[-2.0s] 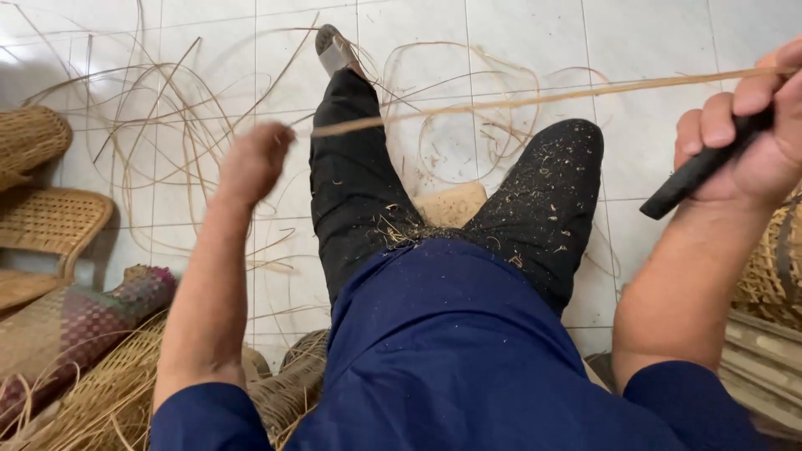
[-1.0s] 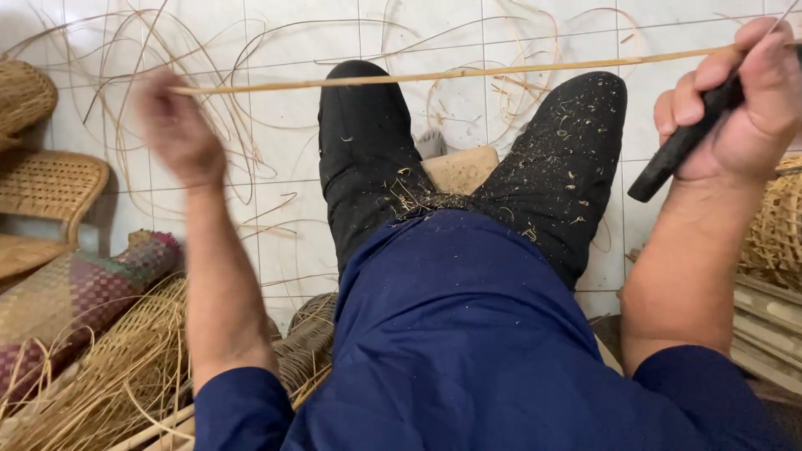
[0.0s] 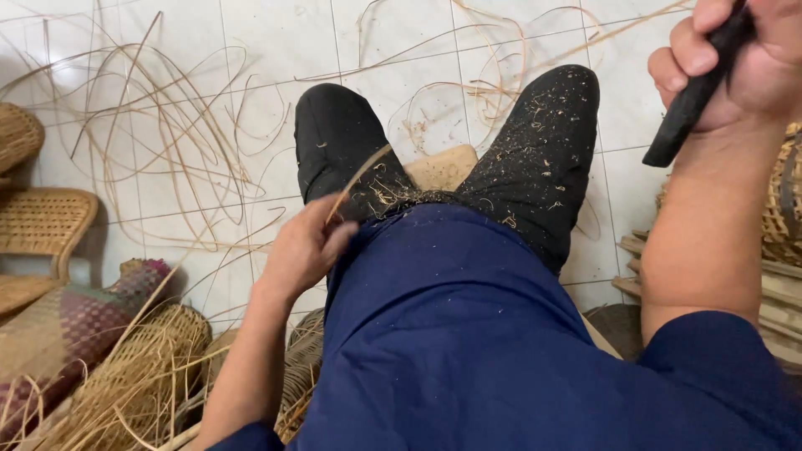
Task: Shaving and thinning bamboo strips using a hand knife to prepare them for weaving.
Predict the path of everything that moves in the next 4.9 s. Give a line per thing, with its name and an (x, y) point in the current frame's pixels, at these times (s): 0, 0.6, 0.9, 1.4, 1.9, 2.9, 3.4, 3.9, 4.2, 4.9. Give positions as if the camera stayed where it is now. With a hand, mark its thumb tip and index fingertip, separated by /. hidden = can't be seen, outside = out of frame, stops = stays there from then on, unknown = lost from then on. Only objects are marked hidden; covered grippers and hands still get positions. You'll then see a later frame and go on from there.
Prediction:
black-handled knife: (734, 28) (677, 17) (437, 172) (540, 90) (435, 178) (682, 51) (460, 179) (518, 108) (727, 20) (437, 185)
long thin bamboo strip: (501, 78) (430, 92) (453, 88) (459, 139) (459, 136) (483, 146) (467, 121) (468, 127) (483, 130) (443, 114)
left hand: (350, 230)/(346, 198) (376, 187)/(380, 198) (403, 171)/(406, 180) (367, 255)/(372, 260) (394, 214)/(395, 218) (320, 308)/(320, 319) (363, 257)/(362, 264) (329, 293)/(330, 300) (293, 300)/(299, 303) (375, 209)/(377, 212)
right hand: outside/(727, 9) outside (439, 176)/(412, 136) (530, 87)/(509, 42) (443, 185)/(412, 154) (683, 9)/outside (458, 188)/(438, 167) (519, 112)/(491, 78) outside/(724, 2) (441, 192)/(408, 154)

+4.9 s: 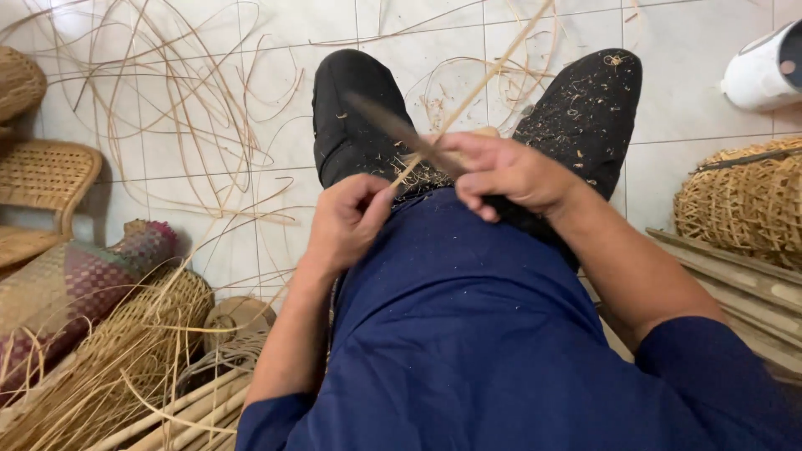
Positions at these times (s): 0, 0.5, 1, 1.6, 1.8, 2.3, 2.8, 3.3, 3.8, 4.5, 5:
black-handled knife: (459, 173) (495, 145) (630, 68) (479, 139) (461, 161) (488, 136) (521, 137) (529, 104) (561, 85) (664, 68) (512, 104)
long thin bamboo strip: (471, 98) (474, 109) (448, 111) (489, 100) (490, 106) (483, 115) (472, 101) (500, 103) (493, 109) (508, 115) (486, 103)
left hand: (393, 193)/(394, 197) (402, 199)/(402, 200) (363, 221)/(365, 225) (407, 184)/(406, 188) (412, 193)/(414, 199) (399, 219)/(399, 225) (398, 195)/(397, 203) (411, 183)/(415, 183) (402, 207)/(405, 210) (372, 235)/(377, 239) (400, 195)/(403, 197)
right hand: (464, 180)/(431, 138) (493, 145)/(467, 107) (632, 22)/(632, 41) (477, 144)/(441, 106) (464, 169)/(441, 136) (488, 149)/(456, 114) (533, 160)/(496, 118) (528, 109)/(495, 65) (552, 77)/(527, 31) (678, 15)/(660, 52) (510, 108)/(480, 83)

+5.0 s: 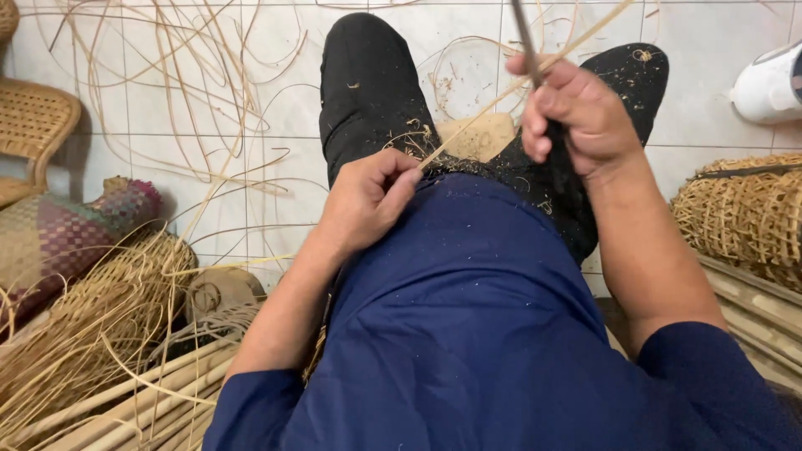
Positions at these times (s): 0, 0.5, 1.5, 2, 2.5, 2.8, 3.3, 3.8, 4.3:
black-handled knife: (541, 90) (523, 105) (551, 123) (618, 83) (479, 171) (506, 147) (538, 112) (533, 93) (477, 165)
long thin bamboo strip: (514, 86) (507, 89) (503, 101) (492, 132) (492, 105) (496, 107) (499, 97) (496, 104) (503, 95)
left hand: (413, 177)/(415, 179) (413, 192)/(420, 199) (396, 214)/(400, 221) (368, 246)/(374, 249) (400, 201)/(408, 204) (396, 209)/(406, 209) (400, 196)/(403, 202) (404, 212)/(408, 221) (415, 184)/(422, 191)
right hand: (539, 94)/(509, 65) (518, 112)/(503, 78) (538, 130)/(504, 67) (621, 59)/(606, 12) (481, 179)/(460, 150) (504, 155)/(487, 107) (538, 123)/(513, 71) (529, 101)/(510, 60) (480, 175)/(455, 146)

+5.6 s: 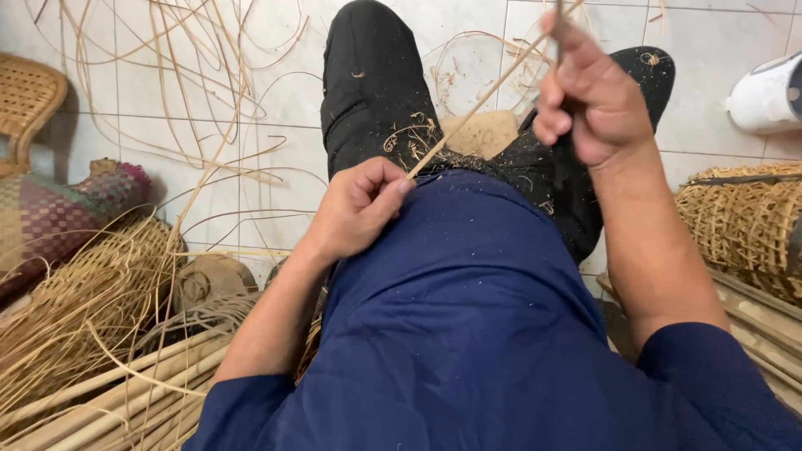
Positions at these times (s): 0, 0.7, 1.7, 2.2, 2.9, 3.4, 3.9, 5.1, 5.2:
black-handled knife: (560, 73) (486, 149) (546, 87) (620, 60) (473, 167) (555, 79) (513, 125) (456, 159) (456, 159)
long thin bamboo strip: (491, 91) (496, 91) (513, 80) (509, 97) (492, 101) (485, 122) (494, 109) (479, 91) (481, 86)
left hand: (406, 187)/(407, 196) (419, 180)/(419, 185) (420, 160)/(420, 167) (398, 197)/(399, 204) (434, 172)/(438, 178) (397, 225)/(399, 228) (388, 224)/(392, 228) (442, 166)/(446, 150) (444, 163)/(445, 166)
right hand: (561, 71)/(544, 19) (494, 160)/(466, 122) (545, 95)/(535, 49) (625, 51)/outside (474, 172)/(449, 137) (550, 82)/(535, 39) (515, 131)/(488, 93) (463, 167)/(455, 146) (460, 168)/(455, 148)

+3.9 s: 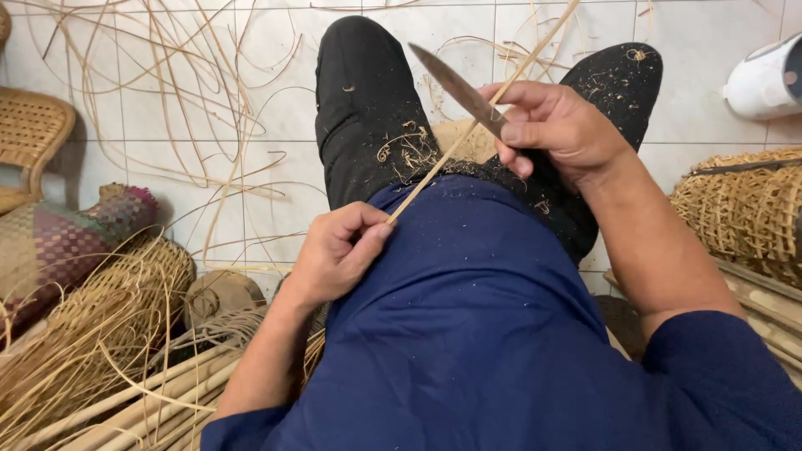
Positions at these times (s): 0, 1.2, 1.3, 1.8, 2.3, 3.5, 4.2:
black-handled knife: (504, 128) (450, 163) (450, 163) (460, 162) (452, 164) (493, 119) (475, 120)
long thin bamboo strip: (484, 113) (468, 96) (471, 91) (481, 91) (490, 97) (453, 129) (447, 127)
left hand: (385, 230)/(389, 234) (435, 171)/(439, 155) (437, 168)/(439, 171) (435, 169)/(439, 167) (434, 167)/(437, 176) (430, 171)/(442, 166) (426, 171)/(434, 164)
right hand: (505, 134)/(477, 97) (457, 171)/(448, 151) (455, 172)/(449, 153) (461, 166)/(451, 140) (454, 169)/(434, 135) (460, 132)/(457, 123) (445, 139)/(451, 141)

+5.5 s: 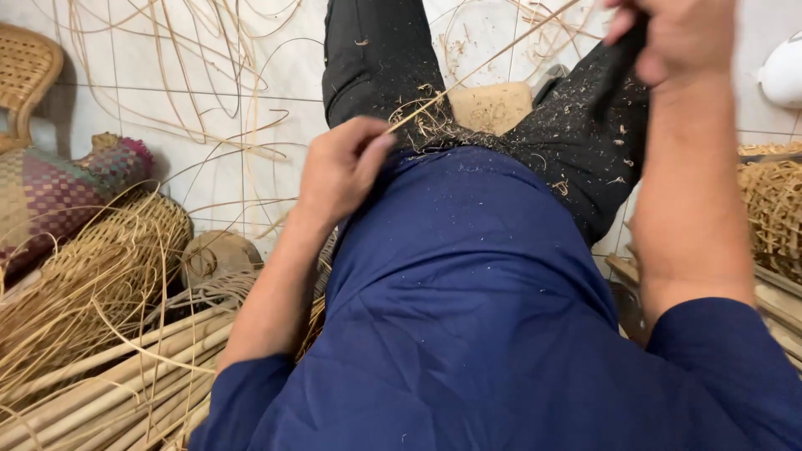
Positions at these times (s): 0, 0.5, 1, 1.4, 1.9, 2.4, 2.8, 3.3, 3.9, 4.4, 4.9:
black-handled knife: (637, 30) (581, 45) (516, 63) (475, 122) (477, 137) (481, 126) (664, 65) (548, 69) (692, 40) (550, 86) (693, 55)
long thin bamboo strip: (479, 68) (436, 62) (475, 66) (477, 63) (491, 79) (499, 70) (440, 71) (521, 56) (516, 79) (535, 54) (460, 125)
left hand: (387, 138)/(389, 131) (385, 131)/(389, 148) (426, 117)/(427, 120) (431, 130)/(431, 135) (434, 140)/(434, 144) (439, 140)/(434, 142) (405, 137)/(404, 143) (448, 122)/(447, 129) (414, 149)/(412, 156) (457, 136)/(455, 139) (424, 156)/(423, 159)

